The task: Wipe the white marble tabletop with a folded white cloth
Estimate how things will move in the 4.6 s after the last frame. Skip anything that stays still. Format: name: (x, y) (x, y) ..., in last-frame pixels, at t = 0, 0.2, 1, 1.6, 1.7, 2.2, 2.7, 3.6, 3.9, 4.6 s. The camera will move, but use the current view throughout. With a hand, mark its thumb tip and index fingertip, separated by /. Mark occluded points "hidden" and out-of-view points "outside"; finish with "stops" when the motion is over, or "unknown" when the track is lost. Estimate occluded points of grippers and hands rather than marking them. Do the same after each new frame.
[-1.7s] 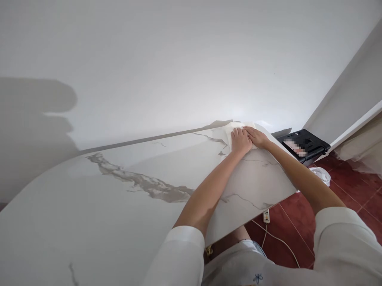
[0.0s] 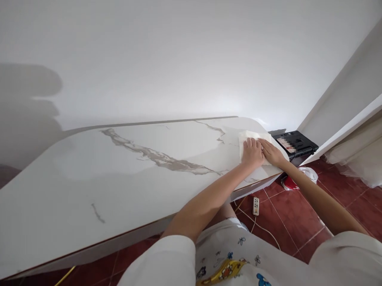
folded white cloth: (255, 148) (259, 154) (268, 143) (253, 127) (251, 126) (226, 121) (178, 125) (57, 152) (29, 182) (58, 203)
left hand: (261, 150)/(258, 143) (268, 160)/(263, 149) (276, 147)/(272, 138) (258, 127)/(255, 123) (255, 125)/(253, 122) (231, 122)/(230, 119) (177, 129)/(180, 123) (48, 160)/(61, 146) (14, 196)/(36, 173) (55, 221)/(63, 195)
right hand: (262, 148)/(255, 141) (267, 157)/(259, 148) (275, 144)/(269, 137) (258, 126)/(254, 122) (255, 124)/(252, 121) (231, 121)/(229, 117) (181, 125)/(179, 121) (59, 153)/(59, 145) (24, 186)/(21, 174) (58, 211)/(53, 200)

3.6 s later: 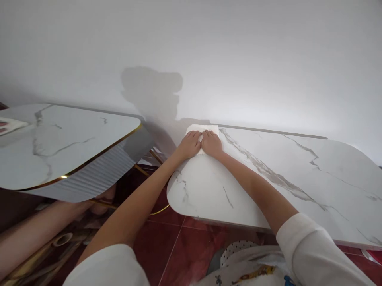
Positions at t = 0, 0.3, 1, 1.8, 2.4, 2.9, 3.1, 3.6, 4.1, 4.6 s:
folded white cloth: (202, 137) (194, 154) (208, 174) (210, 133) (221, 128) (229, 133) (228, 137) (223, 153) (215, 174) (239, 173)
left hand: (199, 142)/(203, 134) (190, 160)/(196, 149) (206, 185)/(209, 169) (211, 137)/(212, 132) (222, 130)/(223, 128) (229, 136)/(231, 132) (227, 141)/(231, 135) (220, 159)/(225, 149) (214, 183)/(220, 168) (239, 180)/(242, 165)
right hand: (204, 139)/(203, 133) (194, 155)/(192, 148) (210, 180)/(206, 171) (214, 134)/(211, 132) (224, 128)/(222, 127) (232, 134)/(230, 130) (232, 138)/(229, 134) (224, 155)/(222, 148) (218, 178)/(215, 167) (244, 175)/(239, 165)

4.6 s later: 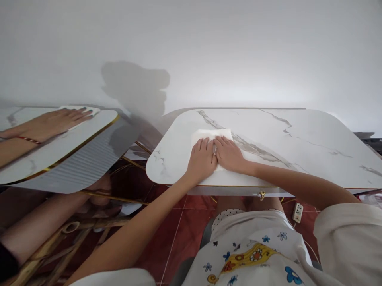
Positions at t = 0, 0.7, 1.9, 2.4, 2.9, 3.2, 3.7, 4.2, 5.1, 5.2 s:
folded white cloth: (213, 148) (211, 118) (232, 116) (235, 128) (229, 153) (236, 161) (251, 138) (243, 116) (256, 113) (258, 115)
left hand: (213, 154)/(215, 140) (212, 120)/(214, 115) (234, 117)/(234, 111) (235, 130)/(236, 124) (229, 157)/(232, 145) (237, 167)/(237, 153) (255, 142)/(253, 135) (246, 118)/(247, 114) (260, 115)/(258, 111) (261, 117)/(260, 112)
right hand: (217, 149)/(213, 141) (215, 117)/(212, 113) (236, 115)/(233, 110) (239, 127)/(236, 121) (234, 153)/(228, 143) (241, 163)/(235, 151) (257, 139)/(251, 132) (249, 116)/(245, 111) (261, 114)/(257, 109) (262, 116)/(258, 111)

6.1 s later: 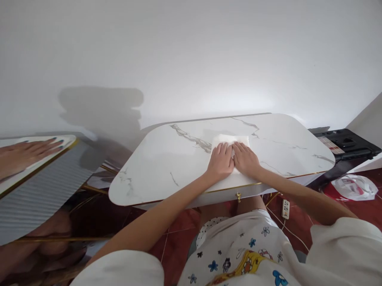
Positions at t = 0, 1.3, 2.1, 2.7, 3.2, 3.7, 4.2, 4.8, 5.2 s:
folded white cloth: (231, 153) (241, 127) (252, 121) (259, 138) (261, 156) (274, 152) (262, 128) (257, 117) (264, 119)
left hand: (231, 158)/(232, 147) (244, 128)/(243, 125) (257, 123)/(255, 120) (263, 140)/(261, 134) (267, 161)/(264, 149) (282, 155)/(277, 144) (269, 130)/(266, 126) (262, 118)/(260, 115) (269, 119)/(266, 116)
right hand: (236, 153)/(232, 145) (246, 126)/(241, 122) (258, 121)/(253, 117) (265, 138)/(260, 132) (268, 156)/(262, 148) (280, 152)/(273, 143) (268, 128)/(263, 123) (262, 117)/(258, 113) (268, 118)/(264, 115)

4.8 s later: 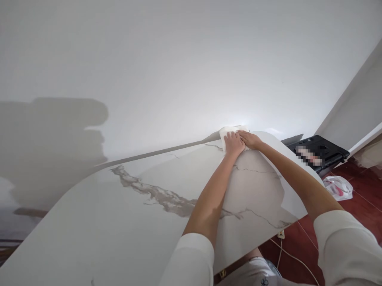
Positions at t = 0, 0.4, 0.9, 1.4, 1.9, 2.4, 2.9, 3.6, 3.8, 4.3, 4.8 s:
folded white cloth: (235, 138) (242, 139) (257, 156) (270, 181) (288, 179) (269, 155) (251, 143) (253, 135) (261, 137) (281, 150) (295, 172)
left hand: (240, 140)/(237, 136) (248, 141)/(245, 136) (262, 159)/(258, 152) (279, 185)/(269, 170) (302, 185)/(289, 169) (279, 158)/(272, 151) (259, 144)/(254, 139) (261, 135)/(257, 132) (269, 137)/(265, 133) (287, 151)/(280, 145) (306, 174)/(296, 163)
right hand: (240, 138)/(235, 133) (247, 139)/(242, 134) (261, 156)/(254, 148) (276, 180)/(265, 168) (296, 178)/(284, 167) (277, 155)/(268, 148) (258, 141)/(252, 137) (260, 134)/(254, 130) (267, 136)/(261, 131) (285, 150)/(277, 143) (302, 170)/(291, 159)

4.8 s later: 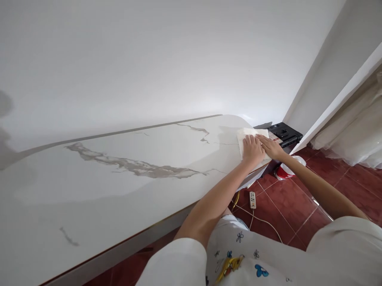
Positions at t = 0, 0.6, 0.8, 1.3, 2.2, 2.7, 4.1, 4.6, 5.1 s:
folded white cloth: (255, 145) (209, 174) (171, 192) (29, 255) (4, 179) (53, 153) outside (66, 219) (85, 169)
left hand: (261, 145)/(256, 138) (213, 180)/(211, 164) (176, 200)/(178, 180) (20, 274)/(43, 234) (6, 186)/(12, 171) (53, 158)/(58, 148) outside/(15, 235) (68, 229)/(73, 205) (83, 174)/(90, 161)
right hand: (260, 143)/(253, 137) (216, 173)/(207, 159) (181, 192)/(170, 174) (40, 255)/(30, 229) (5, 176)/(3, 170) (57, 151)/(54, 145) (5, 257)/(6, 232) (71, 219)/(66, 210) (90, 167)/(88, 161)

